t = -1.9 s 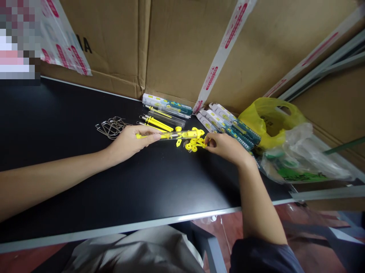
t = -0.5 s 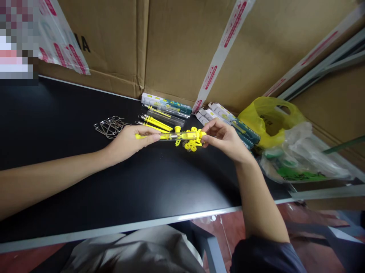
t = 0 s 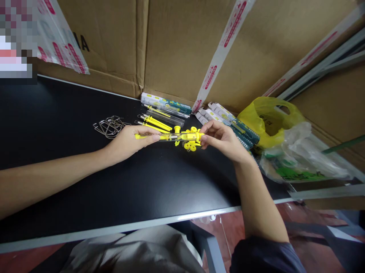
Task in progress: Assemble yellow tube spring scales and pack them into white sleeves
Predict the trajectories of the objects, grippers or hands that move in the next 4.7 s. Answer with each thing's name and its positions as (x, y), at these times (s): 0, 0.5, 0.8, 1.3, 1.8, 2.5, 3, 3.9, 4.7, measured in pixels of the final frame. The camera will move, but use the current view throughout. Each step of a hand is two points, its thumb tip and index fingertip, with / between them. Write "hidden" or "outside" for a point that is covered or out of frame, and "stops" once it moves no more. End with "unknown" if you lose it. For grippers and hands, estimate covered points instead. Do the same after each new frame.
right hand: (201, 138)/(203, 134) (201, 134)/(201, 131) (200, 132)/(203, 137) (201, 139)/(204, 132) (200, 139)/(203, 132) (202, 128)/(202, 137) (199, 130)/(201, 142) (200, 140)/(204, 132) (200, 131)/(201, 141)

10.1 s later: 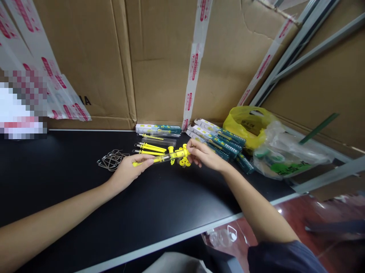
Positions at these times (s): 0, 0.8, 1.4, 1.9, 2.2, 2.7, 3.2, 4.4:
yellow tube spring scale: (162, 159) (162, 159) (163, 160) (164, 158) (164, 152) (166, 150) stops
small yellow screw cap: (187, 152) (188, 153) (188, 154) (188, 152) (190, 147) (191, 146) (191, 145) (193, 143)
left hand: (155, 160)/(156, 160) (155, 161)/(156, 160) (155, 161)/(157, 161) (155, 160)/(155, 158) (139, 148)/(143, 149) (141, 150)/(140, 151) (140, 149)/(142, 148) (141, 149)/(143, 146)
right hand: (187, 149)/(189, 153) (187, 146)/(189, 155) (185, 149)/(191, 159) (185, 159)/(185, 151) (186, 155)/(188, 147) (187, 152)/(188, 145) (187, 150)/(187, 143) (187, 148)/(187, 141)

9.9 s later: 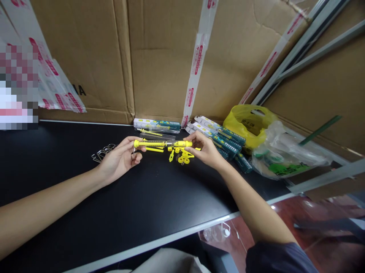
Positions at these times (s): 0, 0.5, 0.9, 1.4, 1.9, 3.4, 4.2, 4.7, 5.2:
small yellow screw cap: (189, 144) (189, 142) (188, 144) (188, 144) (189, 144) (188, 145) (187, 146) (183, 152) (183, 148)
right hand: (184, 148)/(185, 142) (185, 147)/(186, 140) (183, 149)/(184, 142) (183, 149)/(183, 142) (183, 149)/(185, 142) (184, 150)/(185, 144) (182, 152)/(184, 144) (178, 158)/(180, 150) (179, 152)/(180, 146)

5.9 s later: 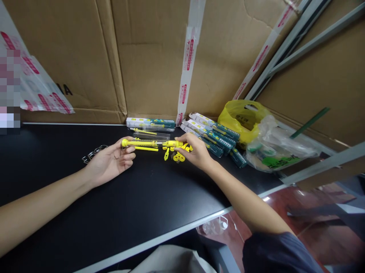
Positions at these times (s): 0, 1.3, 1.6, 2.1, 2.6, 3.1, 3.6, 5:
yellow tube spring scale: (155, 143) (156, 143) (149, 161) (142, 179) (141, 186) (144, 179) (140, 185) (143, 176)
small yellow screw cap: (179, 144) (183, 139) (174, 143) (160, 147) (156, 148) (152, 150) hidden (149, 145)
left hand: (126, 143)/(131, 140) (128, 148)/(133, 143) (145, 158)/(145, 163) (152, 163)/(157, 158) (154, 159)/(153, 163) (154, 156)/(151, 156) (154, 159)/(157, 161) (148, 158)/(150, 152)
right hand: (175, 149)/(176, 143) (179, 144)/(178, 137) (173, 148)/(170, 141) (164, 153)/(158, 142) (116, 145)/(119, 146) (123, 140)/(118, 141) (94, 154)/(92, 158) (158, 140)/(167, 145)

